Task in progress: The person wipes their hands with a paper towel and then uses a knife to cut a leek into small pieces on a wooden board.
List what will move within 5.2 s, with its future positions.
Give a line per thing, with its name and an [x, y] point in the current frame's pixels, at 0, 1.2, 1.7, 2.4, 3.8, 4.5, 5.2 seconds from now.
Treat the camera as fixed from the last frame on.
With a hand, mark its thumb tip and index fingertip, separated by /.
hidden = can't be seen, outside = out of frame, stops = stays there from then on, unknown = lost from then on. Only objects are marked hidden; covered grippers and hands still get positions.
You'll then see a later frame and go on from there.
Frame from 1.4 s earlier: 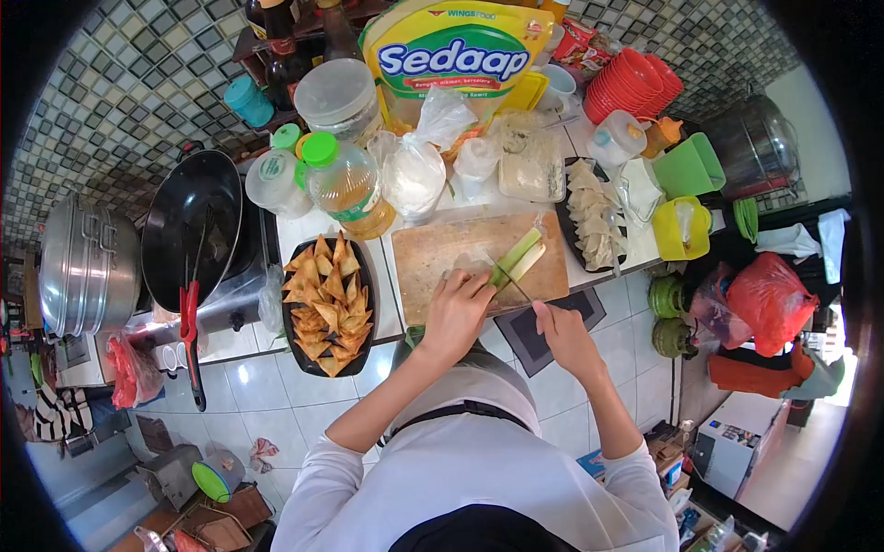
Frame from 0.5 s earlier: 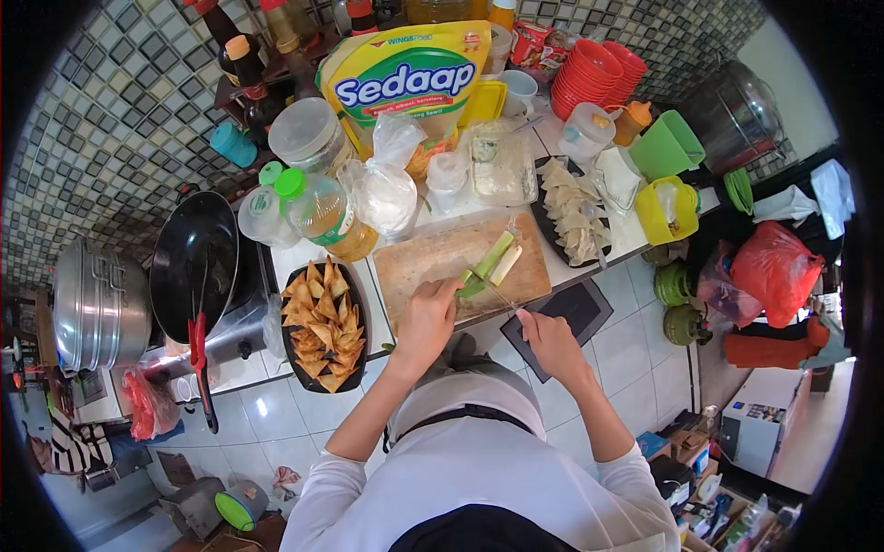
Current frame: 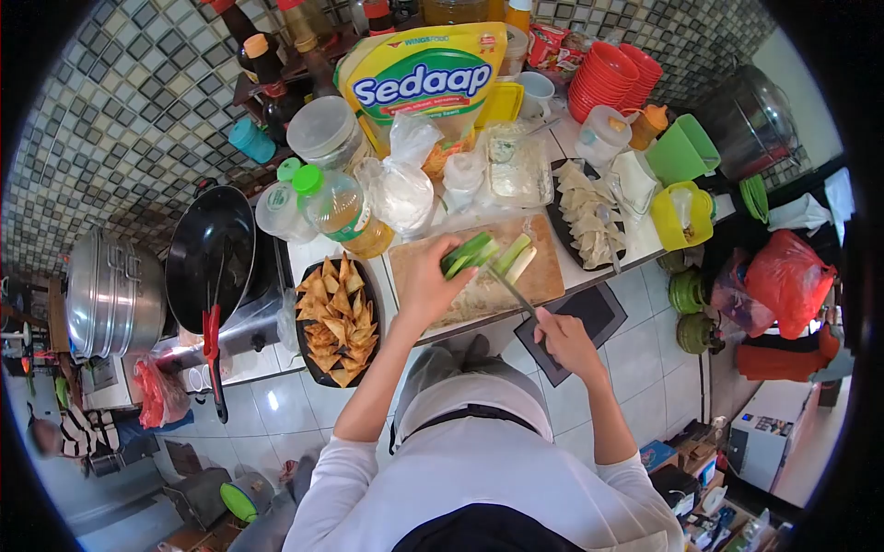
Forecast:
kitchen knife: [519, 298] [553, 271] [547, 268] [542, 266] [448, 246] stops
green leek stalk with leaves: [467, 254] [478, 233] [446, 237] [442, 280] [448, 281] [467, 267] [452, 279]
white paper towel: hidden hidden hidden hidden hidden [657, 154] [561, 256]
left hand: [473, 268]/[461, 247] [490, 241]/[486, 221] [457, 242]/[455, 229] [439, 289]/[429, 263] [444, 303]/[434, 289] [474, 269]/[469, 257] [534, 265]/[564, 247]
right hand: [538, 311]/[545, 341] [571, 290]/[569, 320] [558, 293]/[553, 319] [554, 285]/[559, 302] [495, 238]/[491, 218] [669, 155]/[669, 150] [549, 299]/[549, 276]

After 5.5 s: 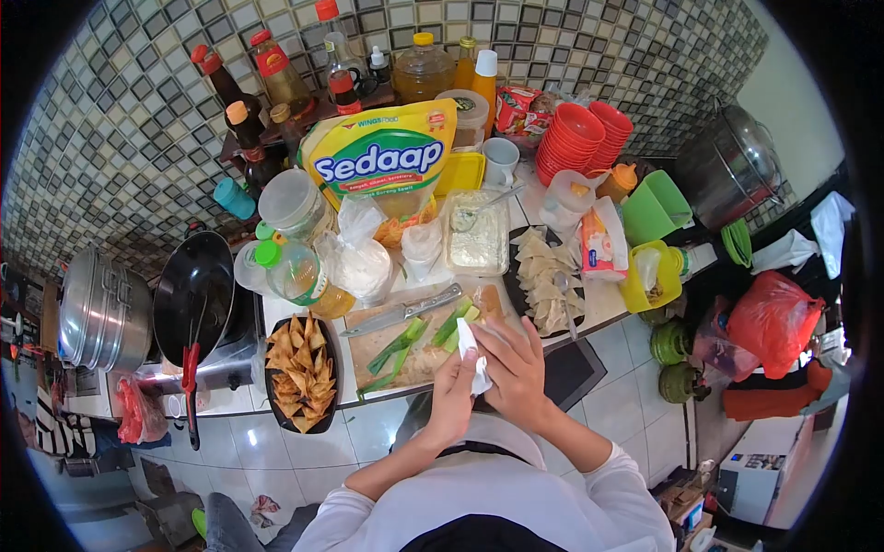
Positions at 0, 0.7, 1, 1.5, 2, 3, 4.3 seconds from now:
orange and pink tissue pack: [601, 240] [601, 240] [601, 240] [601, 240] [601, 240] [612, 245] [580, 232]
white paper towel: [472, 359] [464, 366] [470, 361] [490, 353] [462, 347] [440, 344] [437, 389]
left hand: [463, 352]/[484, 345] [453, 359]/[474, 363] [460, 353]/[471, 353] [487, 362]/[490, 347] [451, 359]/[443, 343] [430, 356]/[422, 340] [415, 349]/[444, 372]
right hand: [487, 364]/[479, 345] [476, 375]/[471, 358] [484, 364]/[477, 356] [508, 362]/[505, 353] [591, 296]/[593, 280] [633, 264]/[630, 254] [627, 269]/[617, 247]

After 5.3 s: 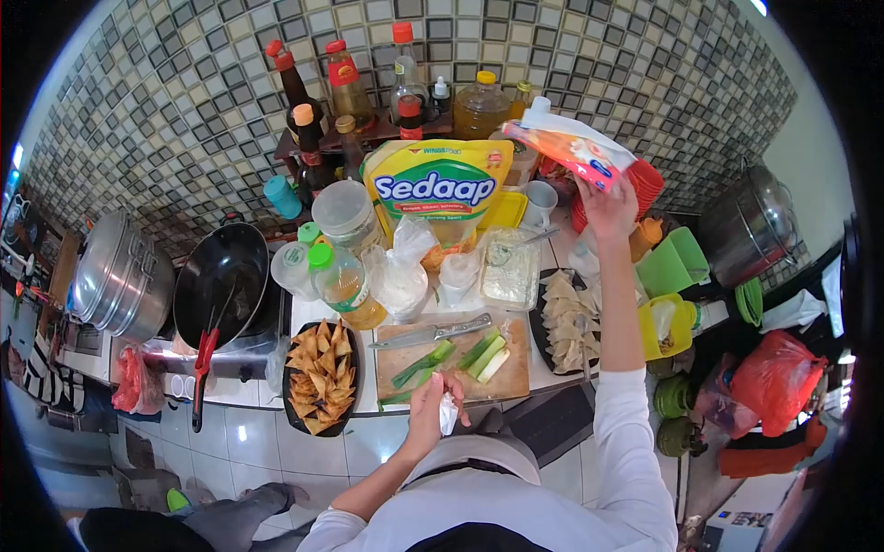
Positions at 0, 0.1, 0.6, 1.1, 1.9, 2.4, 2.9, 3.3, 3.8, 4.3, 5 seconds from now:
kitchen knife: [434, 333] [434, 333] [434, 333] [434, 333] [434, 333] [434, 333] [434, 333] [434, 333] [434, 333] [446, 330] [531, 381]
orange and pink tissue pack: [569, 149] [551, 144] [551, 155] [526, 150] stops
white paper towel: [447, 413] [447, 413] [444, 412] [443, 415] [491, 349] [493, 373] [473, 390] [442, 362] [428, 362] [442, 309] [435, 297]
left hand: [431, 372]/[458, 395] [429, 372]/[457, 395] [424, 371]/[453, 393] [426, 373]/[444, 397] [490, 360]/[492, 332] [480, 377]/[491, 355] [461, 385]/[464, 375] [430, 353]/[431, 335] [425, 362]/[423, 341] [427, 304]/[441, 292] [432, 322]/[443, 313]
right hand: [619, 174]/[610, 160] [603, 160]/[591, 149] [599, 164]/[586, 158] [565, 152]/[555, 153] [500, 356]/[498, 343] [498, 371]/[495, 367] [468, 400]/[474, 398] [466, 364]/[469, 352] [437, 376]/[434, 362] [459, 337]/[451, 318] [534, 400]/[535, 381]

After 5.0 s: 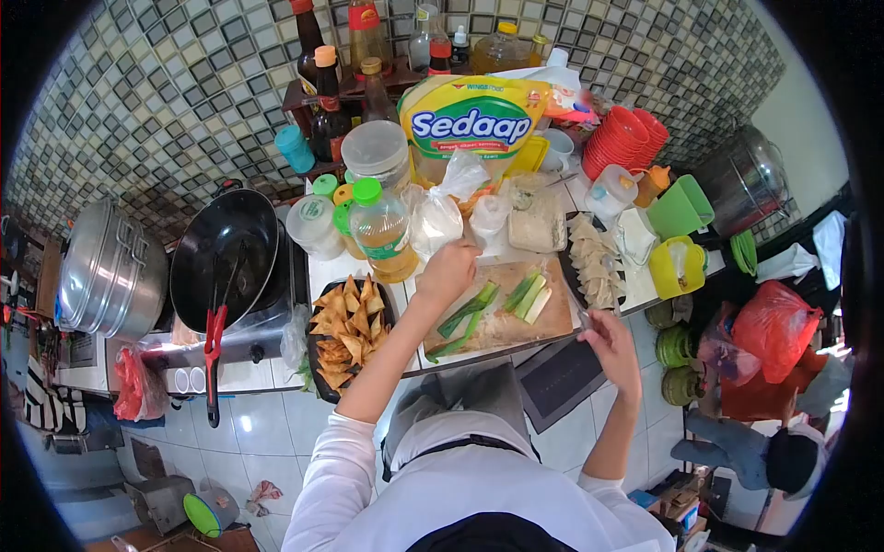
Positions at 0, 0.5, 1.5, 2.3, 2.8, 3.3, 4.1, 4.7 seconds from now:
kitchen knife: [580, 316] [522, 323] [502, 326] [534, 350] [531, 348] stops
green leek stalk with leaves: [468, 310] [470, 311] [479, 305] [465, 328] stops
white paper towel: [470, 241] [455, 261] stops
left hand: [471, 266]/[481, 256] [457, 310]/[452, 302] [479, 317]/[466, 291] [452, 335]/[470, 316] [450, 334]/[472, 318] [466, 335]/[472, 322] stops
right hand: [586, 334]/[585, 315] [520, 343]/[521, 339] [520, 348]/[520, 349] [552, 358]/[559, 355] [545, 357]/[555, 355] [540, 358]/[554, 354] [548, 354]/[554, 350] [539, 356]/[547, 353]

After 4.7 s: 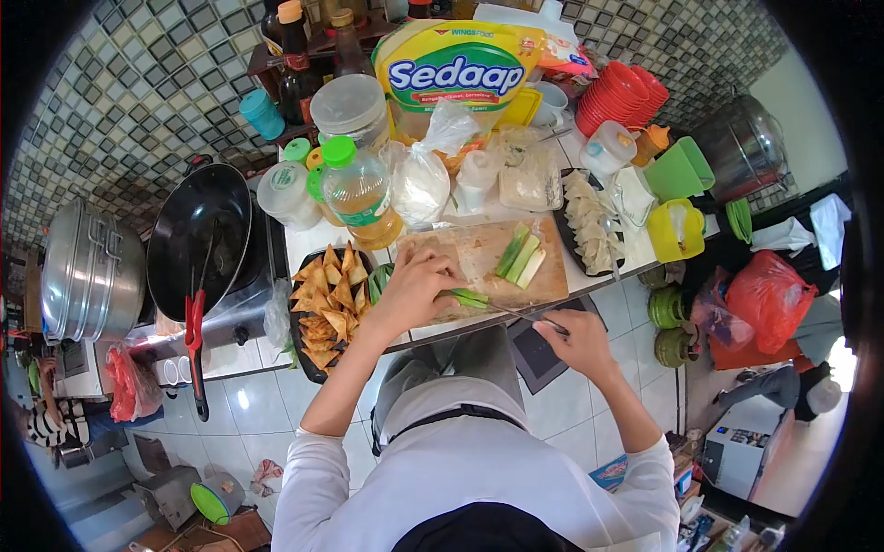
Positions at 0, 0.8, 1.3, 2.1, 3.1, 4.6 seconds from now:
kitchen knife: [524, 316] [521, 290] [498, 291] [551, 283] [509, 290] [510, 303]
green leek stalk with leaves: [461, 295] [466, 267] [459, 274] [487, 250] [480, 260] [473, 269]
left hand: [452, 308]/[464, 286] [470, 282]/[459, 259] [451, 298]/[444, 276] [489, 266]/[476, 247] [480, 273]/[471, 261] [473, 282]/[462, 269]
right hand: [538, 326]/[545, 321] [542, 317]/[541, 325] [521, 316]/[520, 313] [566, 311]/[556, 312] [528, 312]/[528, 309] [525, 324]/[529, 328]

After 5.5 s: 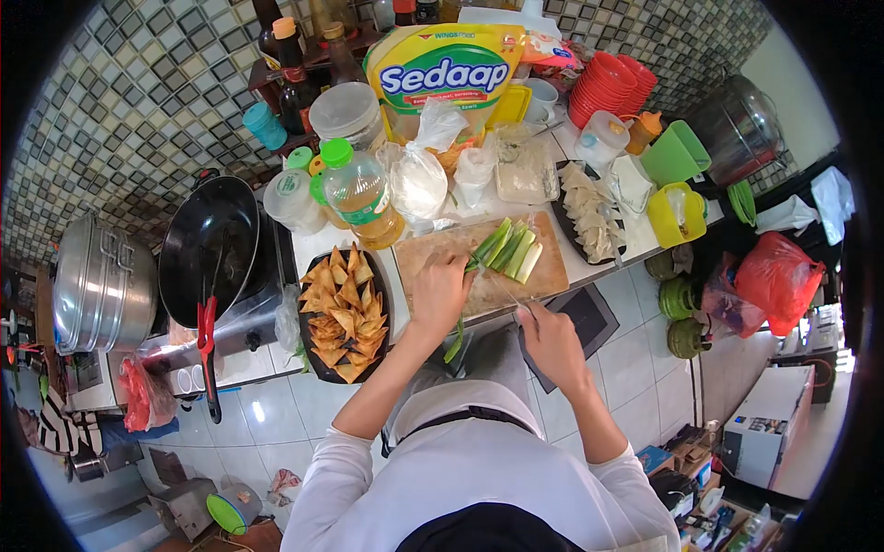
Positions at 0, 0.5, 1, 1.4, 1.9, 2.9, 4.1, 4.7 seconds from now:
kitchen knife: [511, 294] [512, 294] [497, 294] [542, 279] [557, 282] [554, 273] [468, 310] [472, 318]
green leek stalk with leaves: [470, 266] [457, 283] [451, 270] [486, 259] [498, 254] [499, 246] [447, 284] [454, 278]
left hand: [475, 273]/[464, 264] [461, 269]/[452, 261] [445, 242]/[444, 249] [506, 231]/[498, 223] [493, 239]/[480, 216] [505, 264]/[491, 261] [413, 322]/[407, 317] [441, 297]/[434, 291]
right hand: [522, 311]/[528, 315] [534, 316]/[540, 323] [523, 322]/[518, 328] [560, 310]/[550, 316] [575, 310]/[563, 318] [570, 300]/[559, 308] [491, 335]/[494, 336] [484, 340]/[491, 335]

